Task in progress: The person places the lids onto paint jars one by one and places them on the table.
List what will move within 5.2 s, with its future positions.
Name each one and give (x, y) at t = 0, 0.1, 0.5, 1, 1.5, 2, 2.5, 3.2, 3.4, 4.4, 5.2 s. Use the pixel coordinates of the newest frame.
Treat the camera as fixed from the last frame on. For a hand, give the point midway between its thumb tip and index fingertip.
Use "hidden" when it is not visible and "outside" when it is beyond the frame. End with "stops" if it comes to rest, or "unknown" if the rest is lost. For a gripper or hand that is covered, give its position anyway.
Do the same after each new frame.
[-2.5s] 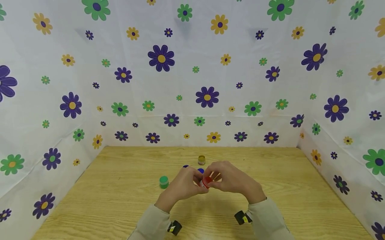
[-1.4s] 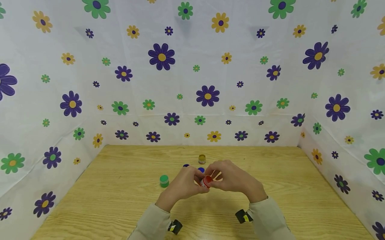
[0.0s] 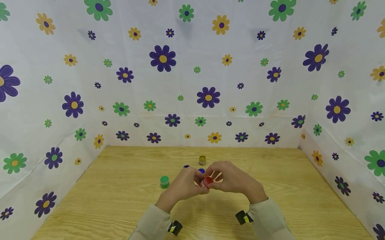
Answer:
red paint jar: (205, 185) (205, 184) (204, 186) (204, 185) (205, 186) (204, 184) (204, 184) (204, 185) (204, 185) (198, 193) (198, 196)
red jar lid: (208, 182) (208, 182) (208, 183) (208, 183) (208, 183) (207, 182) (207, 182) (207, 182) (207, 182) (199, 189) (198, 191)
left hand: (202, 184) (202, 184) (202, 184) (203, 184) (202, 184) (202, 183) (202, 183) (202, 183) (202, 183) (193, 191) (181, 168)
right hand: (199, 179) (199, 179) (199, 181) (199, 181) (198, 177) (198, 180) (199, 179) (198, 179) (198, 179) (206, 170) (205, 172)

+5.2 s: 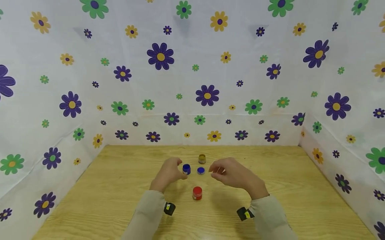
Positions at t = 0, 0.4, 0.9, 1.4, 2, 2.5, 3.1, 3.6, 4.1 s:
blue paint jar: (186, 169) (186, 169) (188, 169) (190, 174) (194, 177) (199, 182) (199, 185) stops
blue jar lid: (201, 171) (201, 171) (201, 171) (200, 170) (205, 170) (205, 178) (204, 182) stops
left hand: (180, 167) (180, 167) (185, 169) (187, 175) (191, 178) (196, 182) (197, 184) stops
right hand: (204, 171) (203, 172) (200, 170) (192, 169) (196, 171) (197, 178) (196, 181) (196, 179) (197, 181)

